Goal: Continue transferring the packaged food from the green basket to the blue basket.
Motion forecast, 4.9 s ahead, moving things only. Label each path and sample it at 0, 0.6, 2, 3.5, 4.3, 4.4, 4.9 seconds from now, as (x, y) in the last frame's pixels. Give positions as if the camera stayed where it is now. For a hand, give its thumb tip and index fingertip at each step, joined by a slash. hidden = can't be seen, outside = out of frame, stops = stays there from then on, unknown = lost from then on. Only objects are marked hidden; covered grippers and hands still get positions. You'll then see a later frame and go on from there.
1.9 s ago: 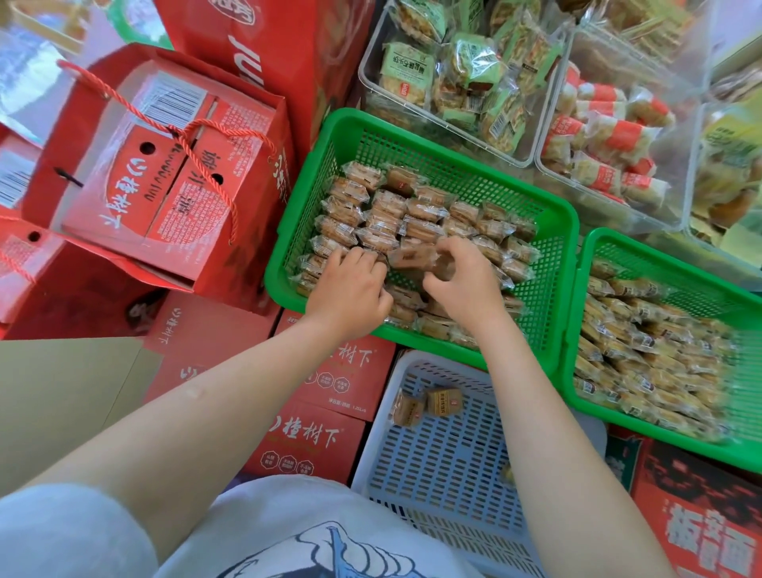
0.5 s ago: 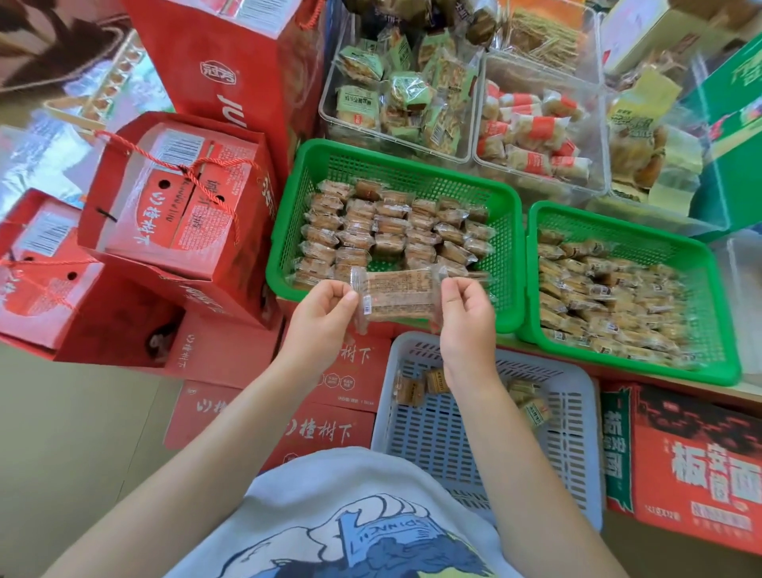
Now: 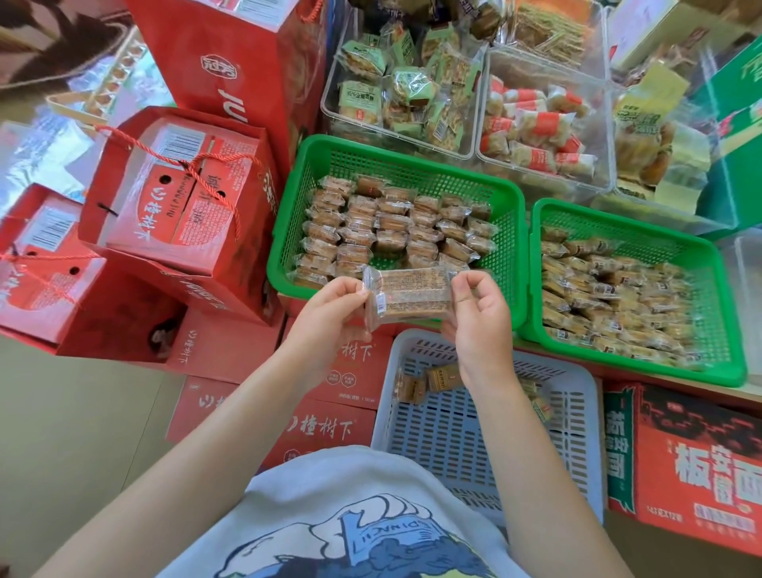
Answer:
clear-wrapped brown cracker packet: (411, 294) (403, 307) (386, 253) stops
clear-wrapped brown cracker packet: (384, 277) (384, 277) (384, 277) (409, 269) (404, 305) (409, 308) (415, 321)
left hand: (365, 293)/(367, 300) (365, 289)/(368, 288) (366, 285)/(360, 278) (374, 250)/(381, 245) (356, 282)/(363, 290) (365, 280)/(371, 286) (380, 286)/(387, 299)
right hand: (458, 276)/(450, 289) (438, 275)/(435, 284) (401, 277)/(392, 276) (438, 277)/(434, 274) (449, 303)/(441, 313) (455, 309)/(447, 318) (458, 297)/(424, 310)

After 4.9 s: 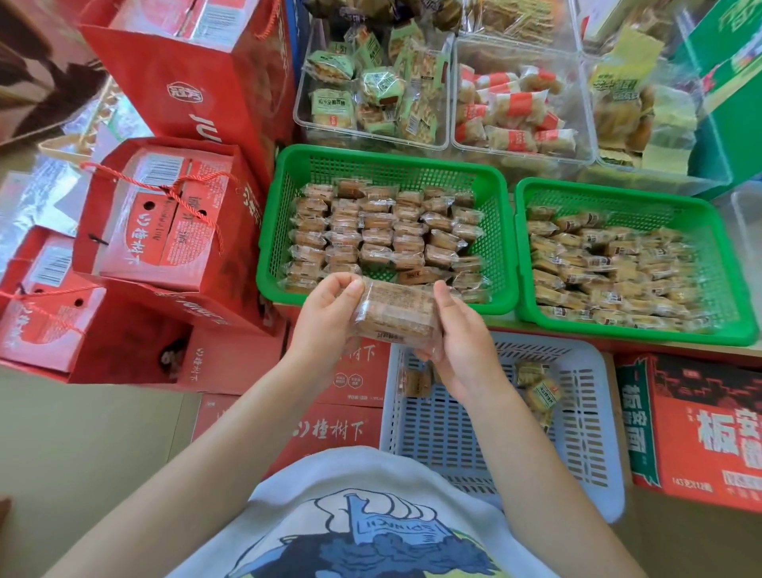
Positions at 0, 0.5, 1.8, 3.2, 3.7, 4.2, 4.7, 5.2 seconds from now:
clear-wrapped brown cracker packet: (396, 312) (403, 298) (380, 278) hidden (380, 273) stops
clear-wrapped brown cracker packet: (376, 296) (376, 296) (376, 296) (378, 318) (404, 365) (354, 371) (326, 377) (396, 397)
left hand: (358, 282)/(366, 293) (353, 274)/(360, 275) (364, 285)/(359, 276) (330, 286)/(349, 281) (346, 338)/(338, 395) (296, 368)/(305, 406) (288, 376)/(294, 429) (387, 418)/(394, 397)
right hand: (435, 284)/(405, 301) (407, 294)/(422, 283) (390, 280)/(394, 280) (420, 297)/(409, 321) (460, 353)/(446, 375) (420, 393)/(407, 395) (337, 418)/(339, 398) (437, 393)/(425, 387)

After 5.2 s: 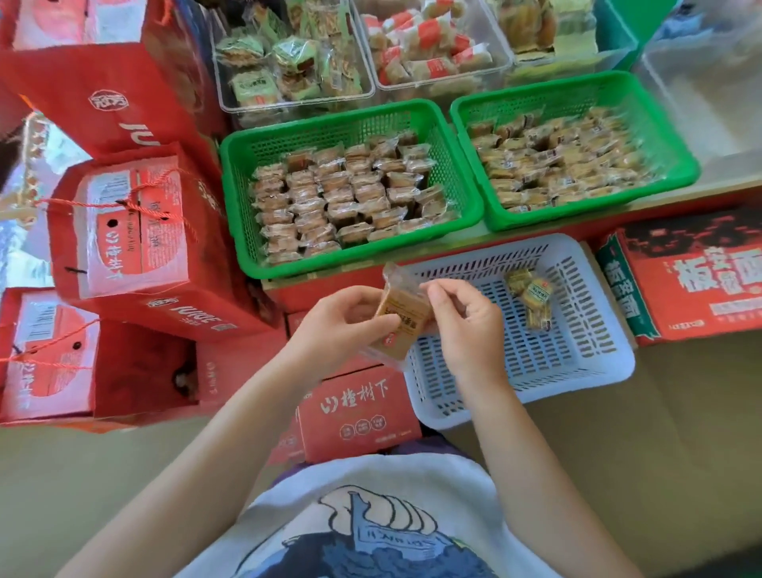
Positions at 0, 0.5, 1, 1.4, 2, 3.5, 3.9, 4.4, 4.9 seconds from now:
clear-wrapped brown cracker packet: (401, 316) (392, 231) (358, 218) (347, 225) hidden hidden hidden hidden (338, 236)
clear-wrapped brown cracker packet: (321, 249) (321, 249) (321, 249) (321, 249) (321, 249) (297, 224) (318, 218) (323, 208) (323, 202)
left hand: (397, 323)/(397, 305) (336, 240)/(338, 228) (333, 236)/(338, 232) (324, 239)/(334, 226) (288, 250)/(290, 252) (257, 216)/(272, 222) (274, 222)/(279, 228) (287, 224)/(286, 224) (272, 251)/(286, 235)
right hand: (433, 285)/(421, 285) (402, 209)/(404, 210) (379, 208)/(376, 206) (375, 214)/(348, 213) (341, 231)/(346, 236) (319, 199)/(313, 206) (345, 188)/(337, 199) (349, 181)/(340, 189) (321, 195)/(335, 189)

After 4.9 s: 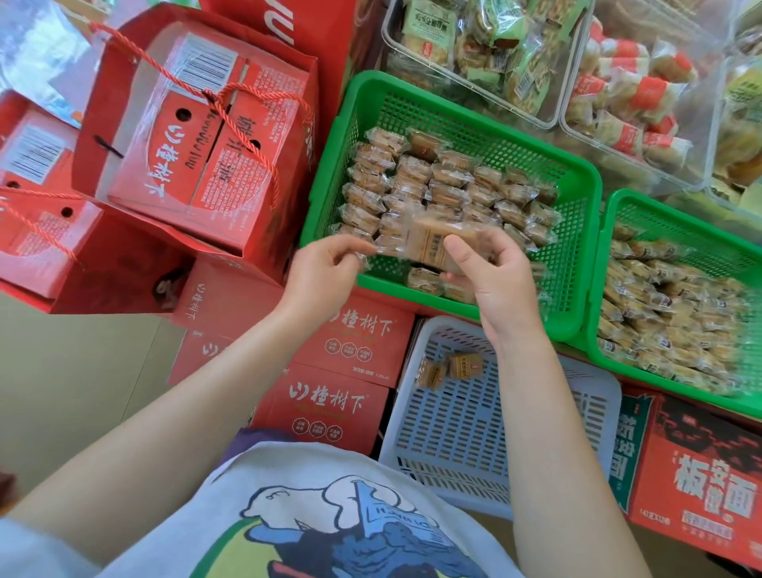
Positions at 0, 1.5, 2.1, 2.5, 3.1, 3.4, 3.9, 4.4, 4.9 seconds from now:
clear-wrapped brown cracker packet: (438, 242) (391, 269) stops
clear-wrapped brown cracker packet: (391, 243) (391, 240) (435, 223) (421, 262) (428, 278) (446, 265) (437, 255) (431, 231) (392, 246)
left hand: (348, 256)/(374, 248) (389, 277)/(382, 267) (389, 268)/(389, 244) (382, 238)/(387, 235) (378, 254)/(371, 267) (410, 264)/(396, 256) (396, 266)/(388, 267) (349, 240)/(357, 237) (372, 250)/(381, 224)
right hand: (446, 241)/(458, 233) (398, 244)/(395, 238) (481, 216)/(474, 217) (462, 257)/(452, 258) (476, 268)/(472, 274) (493, 260)/(485, 265) (484, 246)/(475, 252) (434, 240)/(451, 216) (408, 255)/(402, 245)

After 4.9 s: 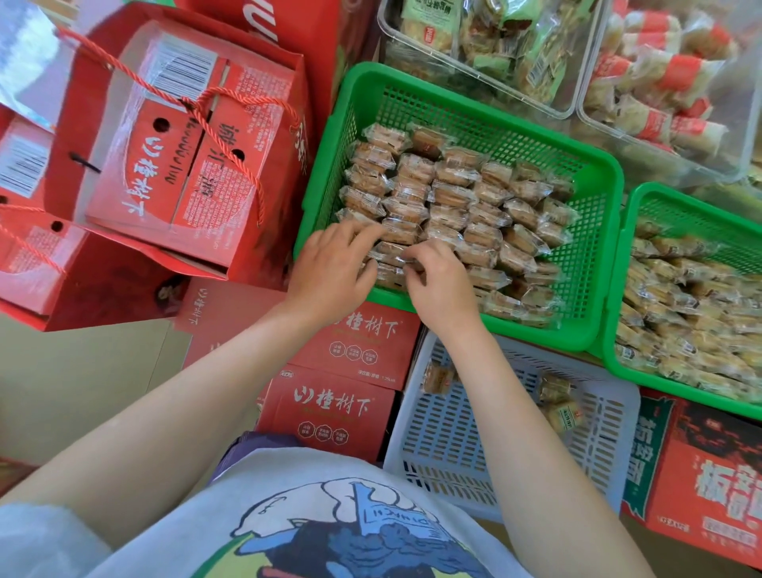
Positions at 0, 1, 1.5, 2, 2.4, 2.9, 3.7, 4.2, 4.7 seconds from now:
clear-wrapped brown cracker packet: (399, 231) (404, 224) (433, 251) (447, 320) (483, 360) (481, 380) (464, 347) (448, 232) (400, 226)
left hand: (371, 258)/(380, 230) (384, 268)/(380, 257) (404, 236)/(410, 212) (403, 259)/(416, 253) (409, 305)/(416, 319) (393, 328)/(400, 345) (399, 294)/(400, 299) (358, 243)/(373, 227) (373, 250)/(370, 228)
right hand: (409, 264)/(403, 252) (425, 226)/(425, 233) (477, 255)/(471, 241) (479, 316)/(471, 315) (541, 347)/(540, 360) (553, 366)/(544, 364) (541, 327)/(534, 343) (459, 236)/(479, 215) (417, 237)/(414, 197)

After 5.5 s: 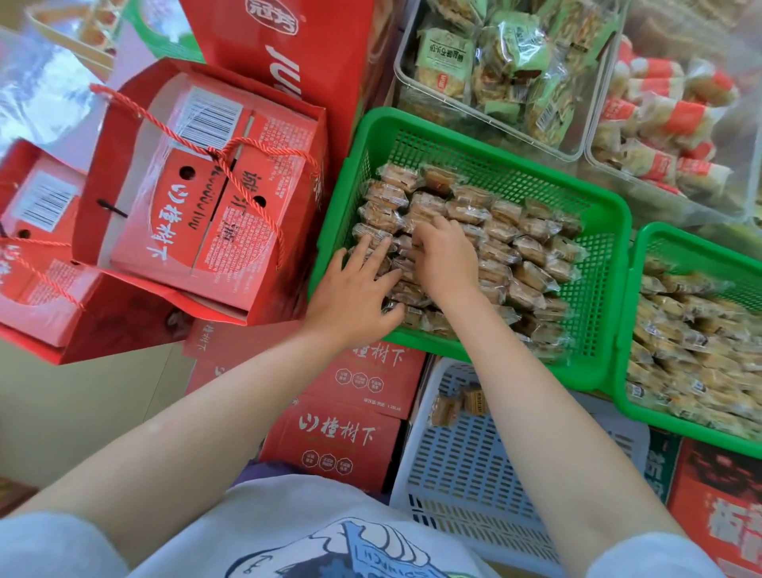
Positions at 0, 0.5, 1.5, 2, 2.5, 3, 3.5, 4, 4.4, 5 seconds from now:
clear-wrapped brown cracker packet: (413, 244) (474, 248) (528, 447) (487, 434) (474, 407) (512, 439) (474, 405) (463, 387) stops
left hand: (403, 301)/(400, 266) (396, 281)/(409, 264) (456, 466)/(451, 462) (522, 549)/(491, 415) (507, 484)/(489, 397) (433, 401)/(455, 342) (422, 395)/(447, 342) (401, 295)/(404, 250) stops
right hand: (422, 246)/(421, 242) (515, 250)/(511, 254) (606, 447)/(577, 441) (622, 460)/(552, 451) (604, 484)/(585, 423) (530, 454)/(522, 445) (493, 416)/(483, 416) (489, 253)/(479, 257) (427, 245)/(428, 219) (432, 227)/(430, 213)

